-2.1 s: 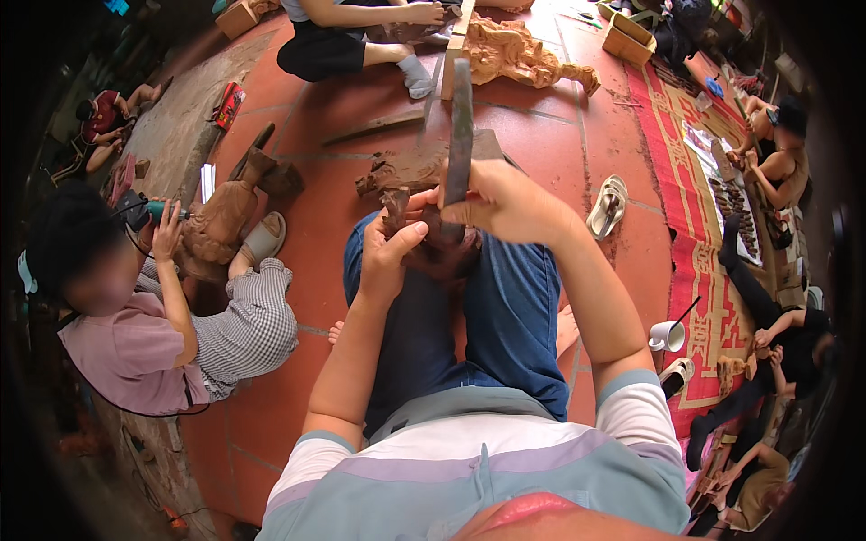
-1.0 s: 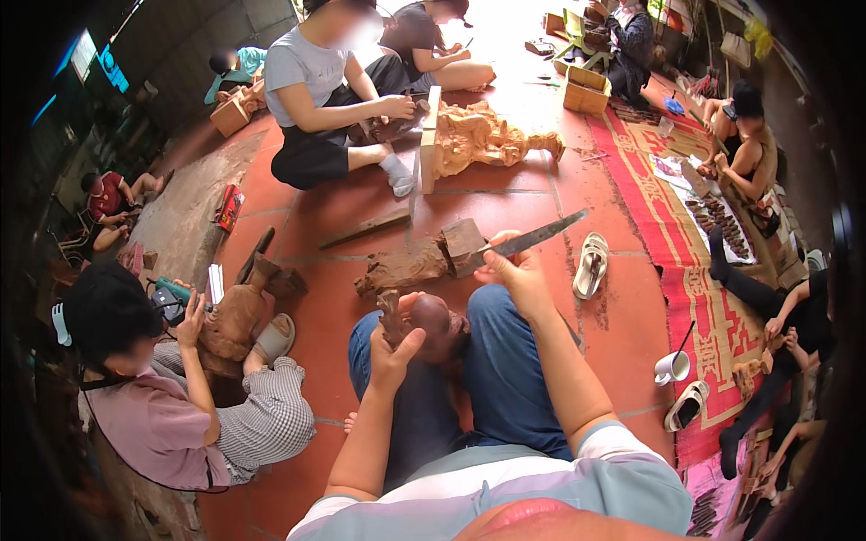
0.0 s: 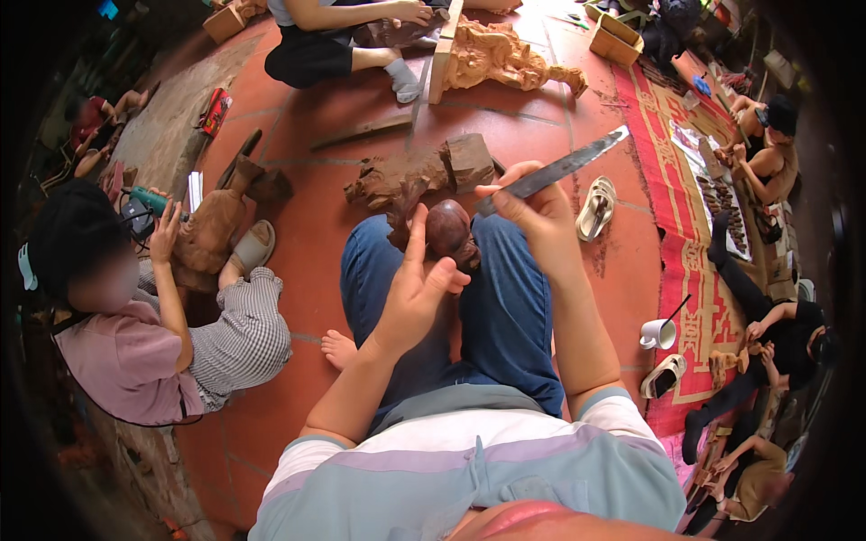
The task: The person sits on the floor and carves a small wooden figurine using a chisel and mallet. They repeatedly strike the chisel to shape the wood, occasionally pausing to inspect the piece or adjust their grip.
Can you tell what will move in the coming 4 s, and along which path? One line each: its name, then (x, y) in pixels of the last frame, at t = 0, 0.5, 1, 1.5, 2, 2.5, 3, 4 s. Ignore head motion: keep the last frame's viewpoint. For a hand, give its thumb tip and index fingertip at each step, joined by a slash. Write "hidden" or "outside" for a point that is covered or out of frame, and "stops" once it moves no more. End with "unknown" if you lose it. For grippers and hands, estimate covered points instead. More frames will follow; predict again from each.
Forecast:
flat steel carving blade: (552, 172) (484, 126) (478, 141) (455, 124) (462, 136) (645, 45) (475, 137) (482, 130)
left hand: (446, 257)/(421, 211) (436, 239)/(425, 201) (420, 194)/(420, 154) (443, 212)/(432, 159) (445, 208)/(411, 148) (445, 220)/(417, 156) (433, 219)/(417, 178) (451, 214)/(423, 175)
right hand: (498, 193)/(503, 181) (449, 186)/(453, 173) (445, 209)/(449, 191) (439, 192)/(437, 176) (442, 205)/(439, 192) (613, 27)/(600, 34) (443, 205)/(445, 196) (454, 199)/(455, 191)

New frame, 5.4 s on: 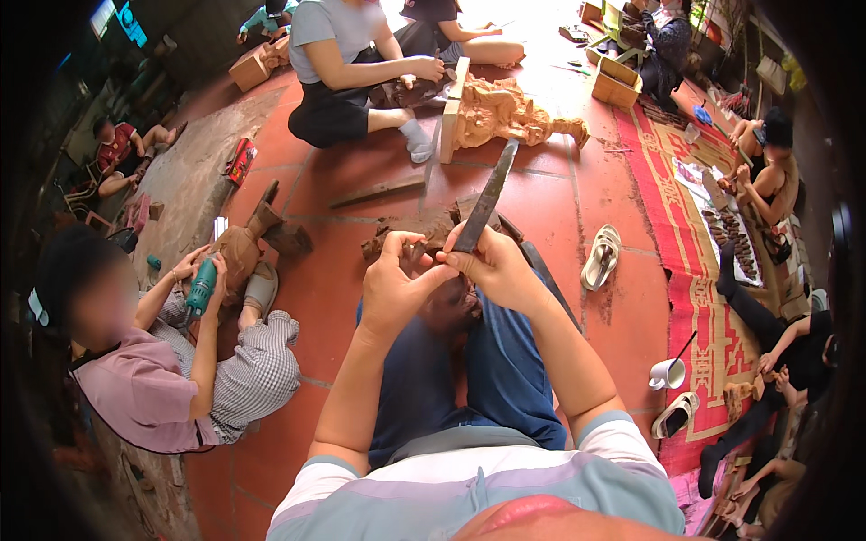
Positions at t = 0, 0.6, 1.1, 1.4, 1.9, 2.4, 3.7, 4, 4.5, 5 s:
flat steel carving blade: (486, 200) (485, 210) (519, 186) (516, 217) (476, 185) (564, 221) (523, 263) (492, 263) (527, 244) (537, 222)
left hand: (450, 270)/(421, 244) (450, 275)/(425, 253) (407, 243)/(410, 242) (396, 260)/(406, 240) (385, 250)/(419, 248) (409, 304)/(416, 281) (385, 299)/(416, 280) stops
right hand: (452, 256)/(454, 252) (453, 266)/(456, 260) (481, 222)/(482, 216) (464, 273)/(465, 260) (448, 238)/(451, 230) (516, 245)/(516, 239) (460, 274)/(467, 262) (451, 268)/(452, 264) (454, 257)/(460, 251) (474, 232)/(480, 224)

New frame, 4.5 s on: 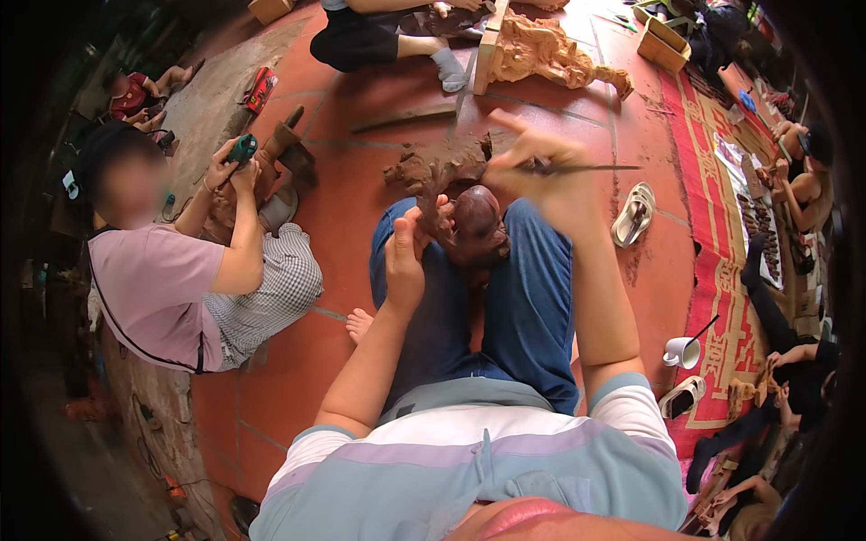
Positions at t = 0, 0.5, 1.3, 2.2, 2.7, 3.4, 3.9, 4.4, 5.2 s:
flat steel carving blade: (568, 169) (581, 148) (576, 154) (550, 165) (516, 153) (541, 180) (563, 188) (566, 189) (576, 192)
left hand: (395, 217)/(438, 200) (397, 219)/(441, 202) (400, 211)/(429, 194) (398, 216)/(410, 198) (390, 200)/(405, 185) (390, 269)/(379, 247) (554, 477)/(583, 470) outside (463, 178)/(455, 134)
right hand: (486, 173)/(492, 167) (510, 150)/(517, 141) (520, 152)/(530, 146) (511, 167)/(520, 159) (483, 165)/(489, 157) (522, 164)/(530, 163) (535, 175)/(542, 173) (539, 176)/(546, 173) (546, 177)/(553, 175)

